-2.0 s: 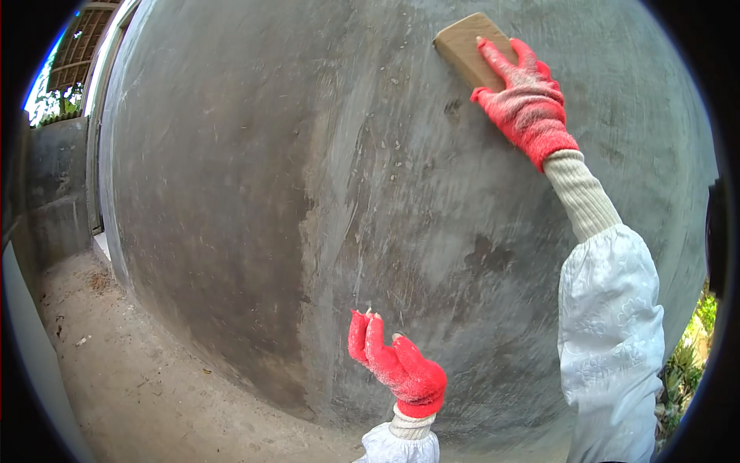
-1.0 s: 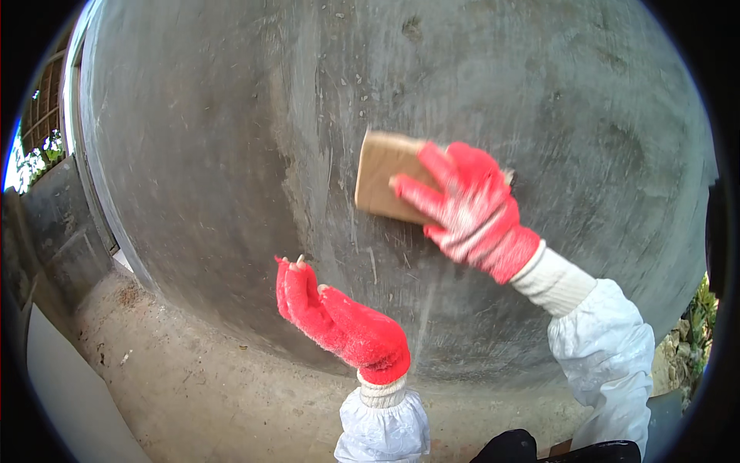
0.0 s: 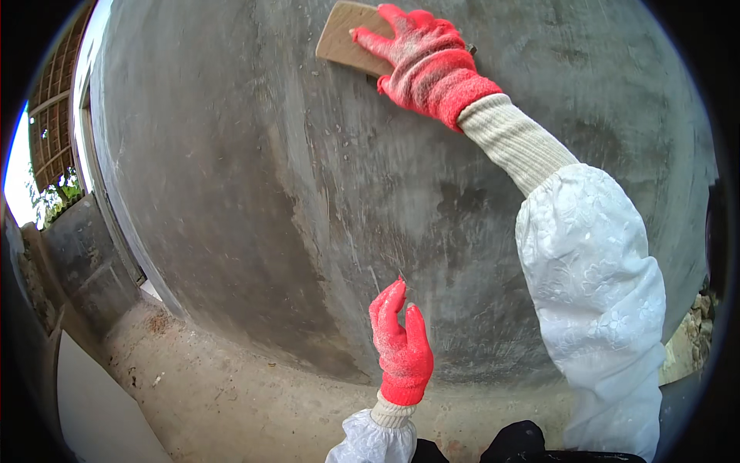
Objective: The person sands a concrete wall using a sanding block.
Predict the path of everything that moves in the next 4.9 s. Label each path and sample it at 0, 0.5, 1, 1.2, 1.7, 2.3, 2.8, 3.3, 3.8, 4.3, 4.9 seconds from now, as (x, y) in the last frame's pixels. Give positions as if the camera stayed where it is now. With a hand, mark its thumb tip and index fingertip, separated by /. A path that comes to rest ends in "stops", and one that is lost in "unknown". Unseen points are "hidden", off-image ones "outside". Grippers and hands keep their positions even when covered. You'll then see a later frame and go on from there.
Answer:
wooden sanding block: (370, 42) (426, 174) (418, 271) (387, 231) (375, 211) (382, 250) (376, 223) (392, 206) (421, 184) (438, 178) (490, 211)
left hand: (412, 312)/(402, 286) (430, 304)/(401, 282) (442, 262)/(383, 260) (414, 235)/(358, 215) (401, 226)/(357, 196) (404, 264)/(373, 239) (404, 238)/(373, 207) (419, 217)/(385, 180) (455, 204)/(433, 160) (464, 194)/(442, 151) (503, 218)/(500, 172)
right hand: (386, 83)/(362, 39) (437, 236)/(417, 195) (487, 279)/(475, 256) (557, 222)/(559, 189) (585, 216)/(594, 186) (585, 219)/(593, 189) (585, 220)/(595, 190) stops

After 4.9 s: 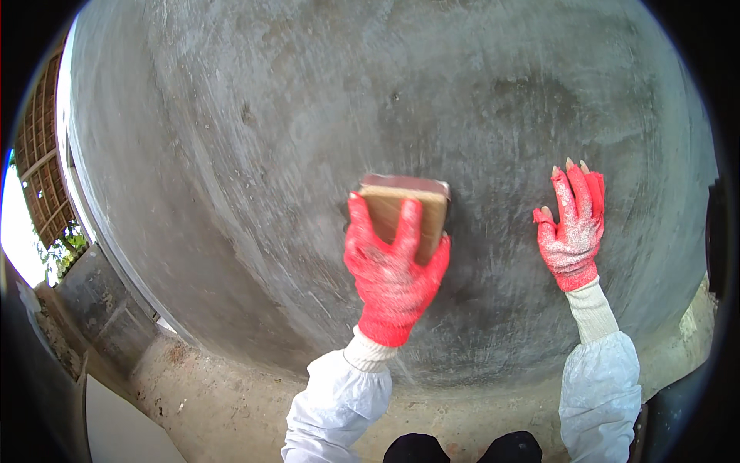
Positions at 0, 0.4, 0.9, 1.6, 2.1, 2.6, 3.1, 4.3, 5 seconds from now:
wooden sanding block: (401, 226) (431, 168) (352, 202) (361, 355) (356, 345) (378, 333) (389, 309) (426, 315) (473, 202)
left hand: (430, 226)/(396, 180) (475, 192)/(458, 134) (400, 219)/(357, 181) (385, 353)/(351, 347) (384, 345)/(351, 338) (406, 335)/(373, 324) (422, 318)/(394, 303) (370, 336)/(348, 313) (382, 336)/(372, 313)
right hand: (548, 208)/(554, 169) (557, 203)/(560, 164) (559, 200)/(564, 163) (561, 195)/(561, 161) (566, 192)/(569, 157) (565, 199)/(569, 160) (561, 202)/(566, 164) (425, 345)/(435, 317) (451, 276)/(486, 226)

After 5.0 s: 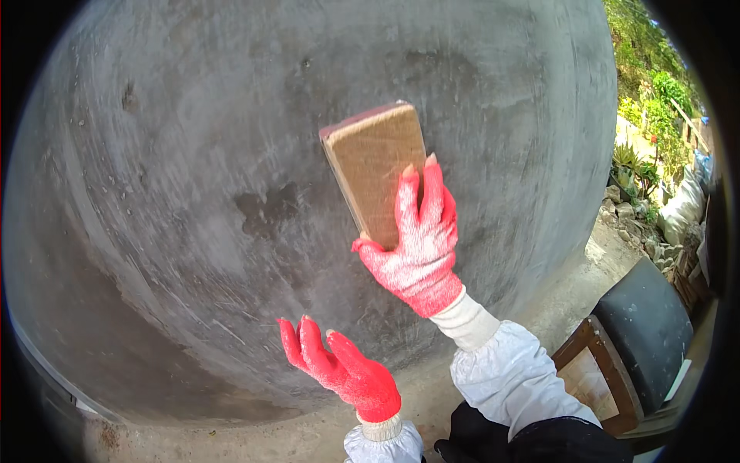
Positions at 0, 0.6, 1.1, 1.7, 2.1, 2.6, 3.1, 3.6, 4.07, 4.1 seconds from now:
wooden sanding block: (380, 176) (538, 151) (519, 155) (569, 121) (476, 170) (435, 230) (436, 253) (451, 261) (480, 245) (466, 269)
left hand: (323, 340)/(301, 319) (334, 331)/(316, 310) (330, 327)/(308, 308) (305, 262)/(297, 228) (298, 223)/(313, 184) (310, 225)/(320, 184) (317, 225)/(327, 185) (290, 230)/(306, 195) (306, 272)/(328, 248) (306, 272)/(329, 250)
right hand: (368, 259)/(403, 195) (517, 166)/(558, 142) (503, 186)/(536, 149) (548, 126)/(581, 111) (480, 213)/(502, 166) (450, 257)/(459, 218) (450, 269)/(474, 232) (462, 277)/(474, 254) (476, 270)/(500, 246) (465, 281)/(485, 258)

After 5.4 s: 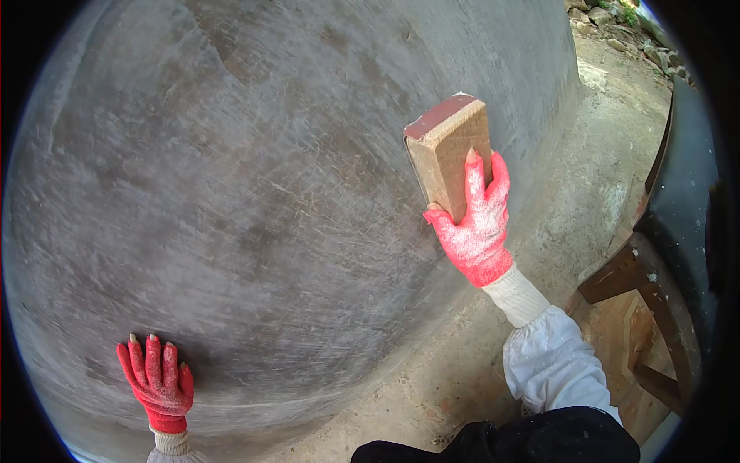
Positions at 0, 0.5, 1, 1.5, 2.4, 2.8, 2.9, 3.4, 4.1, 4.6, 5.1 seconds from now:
wooden sanding block: (451, 156) (443, 107) (456, 119) (480, 144) (513, 206) (496, 188) (506, 211) (479, 239) (399, 250) (369, 287) (356, 312)
right hand: (429, 220)/(469, 161) (437, 178)/(463, 111) (453, 180)/(476, 119) (467, 192)/(496, 139) (494, 228)/(524, 193) (475, 227)/(511, 191) (481, 236)/(517, 201) (455, 268)/(485, 234) (404, 294)/(420, 260) (384, 322)/(378, 305) (368, 338)/(364, 323)

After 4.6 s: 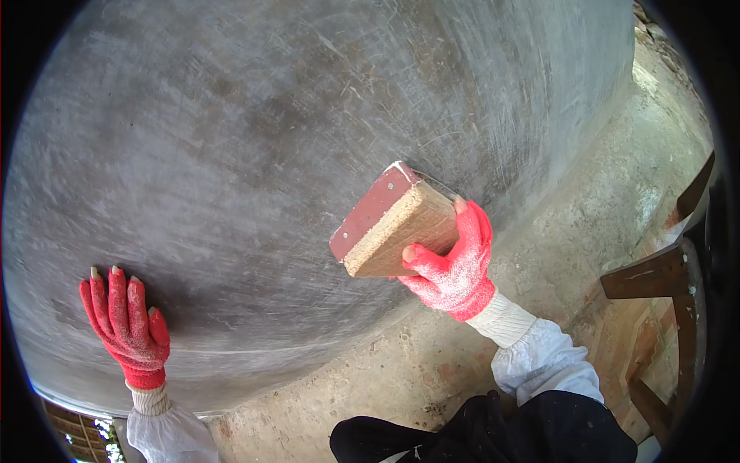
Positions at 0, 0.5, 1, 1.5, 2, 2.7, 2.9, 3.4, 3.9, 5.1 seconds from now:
wooden sanding block: (397, 226) (377, 254) (365, 288) (353, 304) (497, 187) (525, 177) (418, 265) (424, 262) (423, 231) (490, 184)
right hand: (404, 270)/(408, 248) (383, 286)/(387, 268) (353, 317)/(357, 291) (362, 327)/(329, 332) (460, 232)/(503, 198) (480, 199)/(539, 167) (414, 278)/(428, 255) (423, 281)/(439, 261) (417, 266)/(456, 231) (459, 224)/(514, 187)

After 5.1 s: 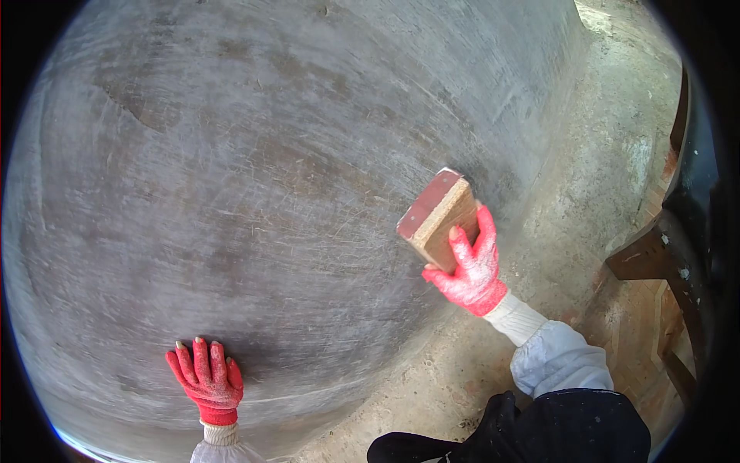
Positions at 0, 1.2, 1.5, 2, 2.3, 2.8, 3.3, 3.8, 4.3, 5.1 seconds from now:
wooden sanding block: (443, 220) (403, 288) (478, 190) (373, 106) (460, 178) (488, 156) (449, 145) (262, 111) (51, 153) (18, 260)
left hand: (222, 360)/(210, 341) (222, 357)/(211, 339) (220, 361)/(209, 342) (230, 360)/(220, 342) (243, 356)/(229, 337) (240, 347)/(213, 331) (230, 366)/(191, 362) (231, 357)/(200, 362) (237, 346)/(203, 352) (238, 348)/(206, 355)
right hand: (430, 261)/(459, 220) (414, 304)/(407, 290) (453, 224)/(492, 178) (383, 176)/(382, 84) (443, 210)/(457, 165) (471, 157)/(488, 103) (432, 161)/(441, 93) (296, 154)/(227, 73) (89, 186)/(28, 158) unknown

